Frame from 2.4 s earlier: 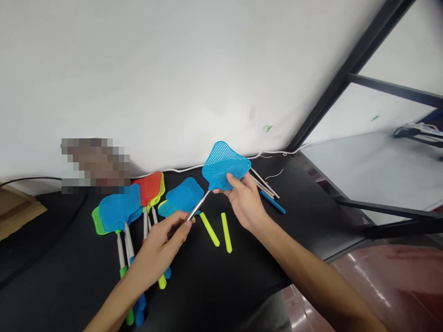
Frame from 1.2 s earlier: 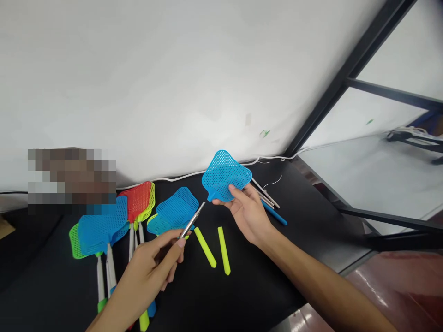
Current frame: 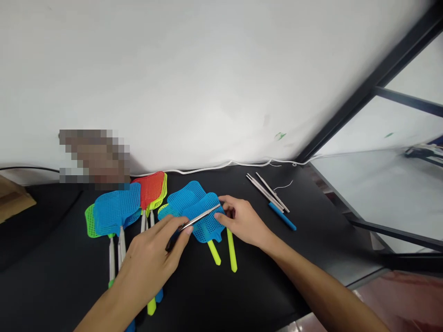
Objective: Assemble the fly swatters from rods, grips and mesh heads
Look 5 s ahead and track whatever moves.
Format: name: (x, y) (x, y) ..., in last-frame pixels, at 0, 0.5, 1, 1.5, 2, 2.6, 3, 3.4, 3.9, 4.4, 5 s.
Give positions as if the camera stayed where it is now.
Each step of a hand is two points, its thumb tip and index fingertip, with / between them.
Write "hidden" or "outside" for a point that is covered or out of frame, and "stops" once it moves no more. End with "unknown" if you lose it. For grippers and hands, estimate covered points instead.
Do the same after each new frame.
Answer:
blue mesh swatter head: (206, 219) (202, 223) (202, 223) (202, 223) (202, 223) (202, 223) (202, 223) (203, 225) (233, 178) (226, 182) (226, 182)
metal rod with blue grip: (179, 230) (179, 225) (179, 228) (177, 219) (180, 228) (176, 217) (171, 217) (173, 223) (182, 254) (184, 255) (186, 252)
left hand: (188, 232)/(189, 222) (188, 230)/(192, 220) (186, 229)/(190, 227) (177, 223)/(180, 221) (185, 229)/(188, 227) (177, 223)/(179, 222) (174, 220)/(176, 219) (178, 225)/(181, 230) (194, 236)/(195, 252) (198, 239)/(194, 255) (198, 240)/(195, 253)
right hand: (217, 213)/(214, 203) (212, 222)/(211, 226) (216, 224)/(213, 233) (225, 214)/(222, 223) (218, 224)/(213, 232) (230, 207)/(228, 215) (223, 205)/(219, 207) (209, 222)/(223, 217) (241, 184)/(244, 193) (233, 194)/(232, 201) (231, 196)/(230, 203)

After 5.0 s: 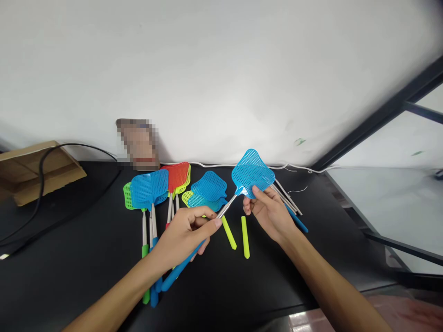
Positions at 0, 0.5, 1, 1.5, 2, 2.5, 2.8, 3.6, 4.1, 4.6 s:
blue mesh swatter head: (252, 173) (252, 175) (250, 177) (254, 179) (260, 188) (255, 190) (255, 191) (256, 192) (260, 189) (266, 192)
metal rod with blue grip: (211, 228) (210, 227) (209, 226) (207, 232) (197, 239) (205, 233) (213, 232) (212, 230) (218, 244) (218, 239)
left hand: (223, 219)/(218, 231) (222, 219)/(216, 232) (221, 217)/(214, 231) (222, 222)/(216, 234) (217, 222)/(217, 244) (218, 226)/(206, 247) (220, 229)/(218, 231) (221, 226)/(220, 227) (232, 229)/(233, 243) (232, 230)/(232, 245)
right hand: (254, 187)/(251, 194) (254, 188)/(253, 194) (252, 188)/(253, 197) (253, 193)/(255, 203) (255, 203)/(256, 211) (248, 202)/(257, 214) (250, 204)/(259, 214) (247, 200)/(253, 210) (246, 200)/(251, 212) (246, 205)/(249, 227)

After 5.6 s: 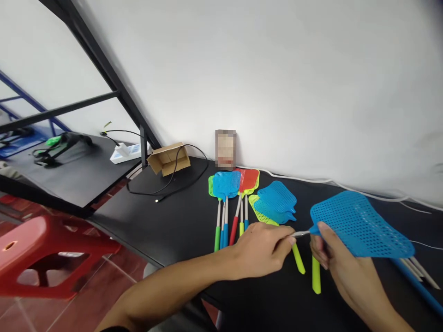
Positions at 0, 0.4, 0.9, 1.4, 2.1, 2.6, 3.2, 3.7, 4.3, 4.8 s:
blue mesh swatter head: (359, 226) (260, 146) (238, 147) (286, 152) (297, 165) (305, 168) (251, 160) (235, 179) stops
metal rod with blue grip: (280, 240) (261, 202) (253, 196) (283, 212) (292, 221) (299, 224) (238, 213) (235, 221) (251, 227) (251, 227)
telescopic metal rod: (424, 273) (424, 273) (424, 273) (424, 273) (424, 273) (424, 273) (424, 273) (424, 273) (424, 273) (425, 239)
left hand: (294, 241)/(296, 251) (263, 189)/(265, 189) (252, 182)/(255, 181) (272, 197)/(279, 201) (285, 208)/(282, 207) (286, 209)/(285, 212) (242, 191)/(238, 203) (235, 200)/(227, 207) (301, 238)/(290, 243) (287, 228)/(282, 236)
right hand: (320, 225)/(323, 247) (337, 222)/(312, 238) (407, 237)/(402, 245) (335, 214)/(334, 224) (318, 230)/(336, 251) (313, 239)/(326, 253) (314, 238)/(328, 254) (309, 240)/(327, 254) (402, 223)/(403, 229) (393, 208)/(395, 216)

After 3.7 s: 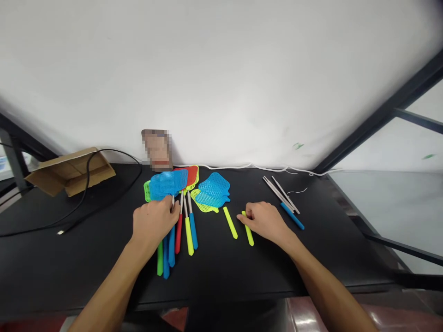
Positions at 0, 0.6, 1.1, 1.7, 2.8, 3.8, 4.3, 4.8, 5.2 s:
metal rod with blue grip: (170, 222) (162, 247) stops
telescopic metal rod: (285, 195) (285, 195) (282, 190) (228, 215) (196, 199) (183, 189) stops
blue plastic grip: (292, 216) (292, 216) (292, 216) hidden (281, 220) (233, 210) (230, 211) stops
left hand: (175, 203)/(168, 212) (229, 215)/(224, 223) (220, 212)/(218, 220) (227, 212)/(228, 199) (202, 187)/(205, 188) (186, 181)/(188, 188) stops
right hand: (240, 215)/(251, 221) (285, 185)/(286, 188) (280, 177)/(282, 182) (225, 194)/(228, 200) (283, 214)/(291, 220) (231, 212)/(228, 207) stops

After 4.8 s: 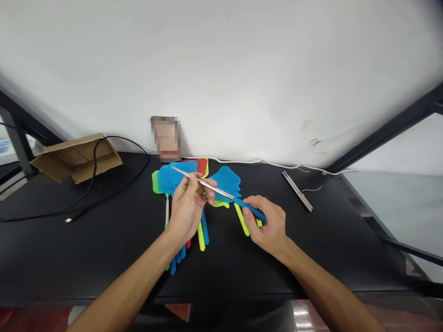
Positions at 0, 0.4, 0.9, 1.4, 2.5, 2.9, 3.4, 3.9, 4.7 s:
telescopic metal rod: (204, 183) (204, 184) (209, 188) (215, 192) (215, 196) (217, 198) (217, 202) (222, 194) (234, 193)
blue plastic grip: (250, 208) (249, 211) (247, 211) (245, 211) (235, 217) (231, 219) (225, 231) hidden hidden
left hand: (198, 174)/(202, 179) (199, 173)/(200, 182) (210, 178)/(210, 186) (217, 184)/(217, 191) (219, 189)/(221, 195) (221, 192)/(223, 200) (218, 188)/(223, 202) (223, 198)/(223, 194) (217, 193)/(217, 195)
right hand: (246, 211)/(243, 205) (245, 211)/(244, 207) (242, 212)/(242, 209) (241, 212)/(240, 208) (233, 213)/(234, 214) (232, 212)/(232, 219) (227, 217)/(223, 228) (248, 203)/(244, 190) (263, 198)/(260, 204)

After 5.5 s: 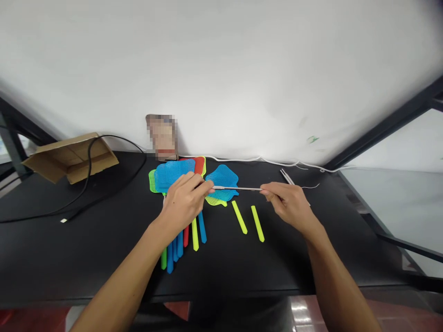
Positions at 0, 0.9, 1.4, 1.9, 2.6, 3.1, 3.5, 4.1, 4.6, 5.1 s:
telescopic metal rod: (232, 188) (203, 177) (204, 192) (213, 201) (226, 210) (226, 208) (226, 208) (223, 209) (222, 211) (221, 216)
blue plastic grip: hidden hidden (197, 223) (202, 230) (206, 246) (200, 245) (198, 245) (195, 246) (194, 247) (199, 253)
blue mesh swatter head: (223, 178) (223, 178) (223, 178) (222, 175) (263, 162) (261, 164) (262, 165) (257, 166) (252, 172) (254, 169)
left hand: (210, 187)/(212, 189) (206, 182)/(209, 186) (213, 179)/(215, 182) (223, 188)/(225, 192) (237, 207)/(232, 213) (237, 206)/(230, 207) (237, 206)/(229, 206) (236, 205)/(229, 207) (234, 204)/(225, 207) (231, 203)/(234, 216)
right hand: (263, 191)/(257, 194) (261, 184)/(263, 191) (239, 184)/(243, 182) (221, 180)/(230, 171) (262, 170)/(264, 173) (262, 172)/(265, 172) (262, 175)/(267, 172) (258, 177)/(261, 174) (254, 179)/(250, 182) (270, 178)/(234, 188)

